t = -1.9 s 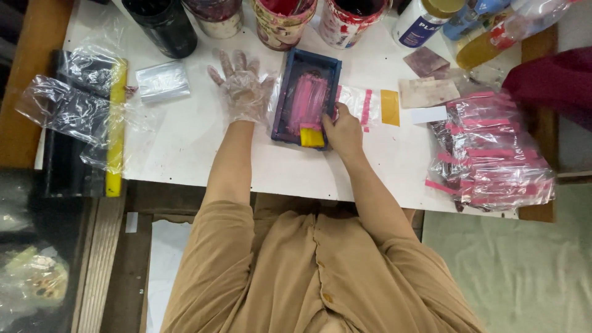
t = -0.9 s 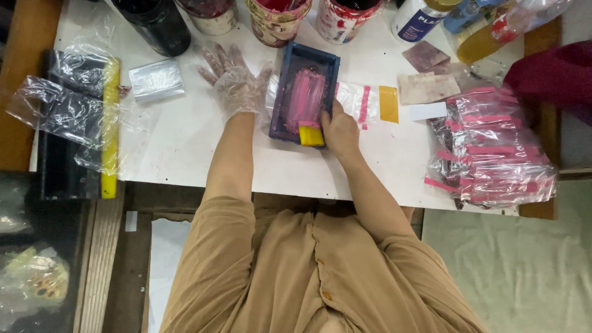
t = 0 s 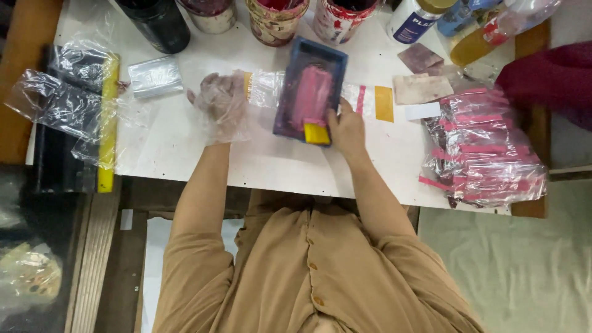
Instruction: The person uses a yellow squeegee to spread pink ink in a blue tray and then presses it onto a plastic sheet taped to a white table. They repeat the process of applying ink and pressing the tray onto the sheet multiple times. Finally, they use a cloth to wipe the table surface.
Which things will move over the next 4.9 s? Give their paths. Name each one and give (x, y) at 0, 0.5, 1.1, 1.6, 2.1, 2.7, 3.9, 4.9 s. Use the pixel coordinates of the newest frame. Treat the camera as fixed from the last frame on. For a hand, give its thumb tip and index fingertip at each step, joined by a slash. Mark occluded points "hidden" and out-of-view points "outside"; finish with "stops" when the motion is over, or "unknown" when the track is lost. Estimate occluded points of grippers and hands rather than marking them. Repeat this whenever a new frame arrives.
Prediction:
blue screen-printing tray: (311, 91) (271, 91) stops
yellow squeegee: (316, 132) (316, 132) (316, 132) (316, 132) (274, 127) (275, 94) (274, 83) (282, 64)
left hand: (243, 75)/(237, 81) (252, 92)/(235, 89) (251, 99)/(245, 100) (251, 78)/(244, 74) (250, 72)/(249, 52) stops
right hand: (331, 110)/(338, 99) (283, 107)/(291, 95) (285, 110)/(295, 96) (294, 119)/(298, 104) (271, 140)/(277, 134) (282, 95)/(278, 94) (279, 89)/(275, 83) (290, 68)/(289, 69)

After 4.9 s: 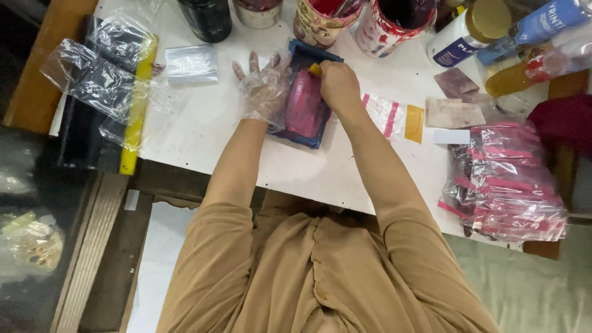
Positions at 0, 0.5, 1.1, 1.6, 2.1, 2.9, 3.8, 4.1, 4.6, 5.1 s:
yellow squeegee: (316, 69) (297, 108) (302, 68) (290, 119) (320, 70) (304, 86) (288, 127) (193, 144) stops
left hand: (289, 72)/(289, 54) (289, 72)/(289, 52) (289, 71)/(289, 51) (287, 72)/(288, 53) (287, 71)/(289, 53) (289, 70)/(289, 52) (286, 69)/(285, 50) (291, 69)/(266, 49) (346, 119)/(313, 59) (343, 108)/(310, 58)
right hand: (326, 75)/(324, 76) (305, 112)/(300, 110) (312, 74)/(309, 77) (308, 127)/(300, 124) (332, 79)/(327, 79) (314, 94)/(304, 95) (286, 141)/(289, 124) (340, 133)/(346, 117) (337, 126)/(347, 107) (341, 124)/(344, 110)

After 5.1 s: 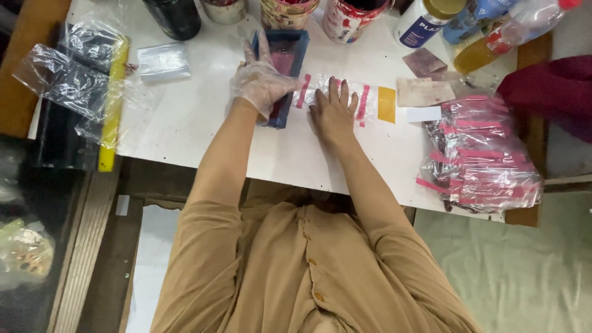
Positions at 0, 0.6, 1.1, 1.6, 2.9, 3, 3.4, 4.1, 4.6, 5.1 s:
blue screen-printing tray: (274, 78) (202, 96) (199, 101) (200, 103) (205, 105) stops
purple ink-stained cloth: (424, 63) (424, 63) (424, 63) (424, 63) (424, 63) (425, 58) (417, 58) (321, 118) (318, 109) (320, 108)
beige folded cloth: (425, 93) (425, 93) (425, 93) (425, 93) (425, 93) (425, 93) (410, 88) (403, 82) stops
left hand: (306, 84)/(271, 38) (238, 104)/(190, 49) (237, 113)/(191, 60) (239, 113)/(192, 63) (329, 95)/(324, 110) (333, 93)/(322, 114) (334, 95)/(327, 110) (322, 101)/(328, 110) (326, 98)/(330, 106) (315, 91)/(326, 103)
right hand: (313, 105)/(316, 92) (303, 102)/(303, 88) (292, 116)/(297, 98) (290, 121)/(296, 112) (417, 73)/(422, 66) (419, 70)/(422, 58) (420, 67)/(408, 60) (316, 137)/(307, 119) (317, 141)/(320, 109) (346, 126)/(369, 102)

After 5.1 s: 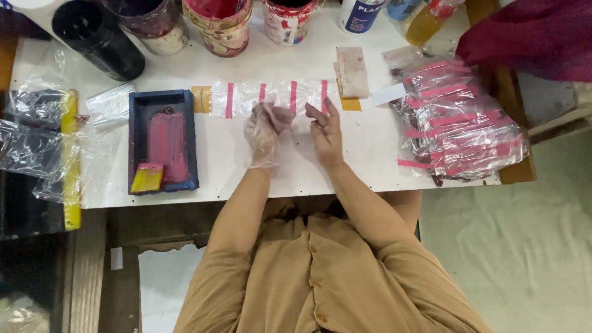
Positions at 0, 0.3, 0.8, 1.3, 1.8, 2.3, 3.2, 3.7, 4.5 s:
purple ink-stained cloth: (279, 117) (281, 110) (286, 122) (279, 116) (295, 114) (299, 131) (289, 131) (294, 132) (302, 138)
beige folded cloth: (352, 72) (352, 72) (352, 72) (352, 72) (352, 72) (352, 72) (352, 72) (351, 72) (382, 42)
left hand: (269, 102)/(282, 111) (267, 98)/(281, 108) (295, 110)/(300, 127) (271, 106)/(279, 111) (292, 115)/(305, 101) (299, 117)/(301, 125) (286, 110)/(292, 105) (291, 111)/(296, 109) (304, 126)/(301, 133)
right hand: (311, 128)/(327, 100) (308, 127)/(313, 125) (293, 142)/(300, 146) (311, 127)/(319, 128) (296, 134)/(293, 119) (291, 141)/(294, 110) (291, 138)/(284, 121) (349, 101)/(354, 88) (347, 84)/(347, 78)

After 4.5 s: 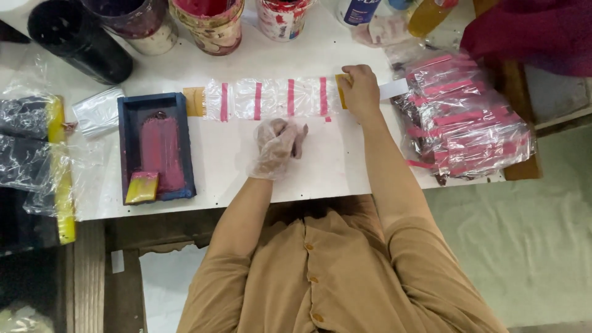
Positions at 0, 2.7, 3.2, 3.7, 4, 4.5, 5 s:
purple ink-stained cloth: (296, 138) (296, 151) (304, 127) (337, 121) (364, 121) (320, 84) (300, 131)
left hand: (298, 126)/(294, 134) (274, 52)/(280, 34) (226, 95)/(244, 97) (249, 106)/(257, 104) (253, 105)/(259, 101) (236, 96)/(239, 95) (229, 85)/(223, 85)
right hand: (343, 77)/(342, 70) (356, 118)/(362, 103) (291, 144)/(289, 121) (326, 135)/(329, 112) (346, 134)/(355, 111) (304, 102)/(306, 77) (290, 151)/(287, 125)

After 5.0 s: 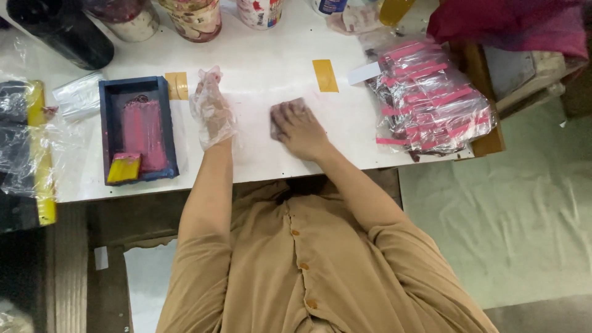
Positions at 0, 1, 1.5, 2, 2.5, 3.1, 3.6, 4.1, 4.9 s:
purple ink-stained cloth: (287, 117) (317, 107) (237, 93) (203, 116) (283, 99) (211, 65) (289, 47) (315, 116) (295, 54)
left hand: (218, 70)/(212, 72) (209, 75)/(214, 78) (133, 79)/(154, 73) (135, 94)/(148, 85) (169, 83)/(187, 85) (190, 76)/(197, 84) (236, 80)/(233, 77) (258, 58)/(248, 47) (275, 60)/(249, 31)
right hand: (278, 136)/(274, 112) (304, 124)/(304, 102) (225, 110)/(221, 86) (201, 139)/(188, 117) (269, 114)/(270, 92) (198, 81)/(198, 62) (273, 55)/(278, 37) (301, 131)/(302, 110) (279, 68)/(282, 49)

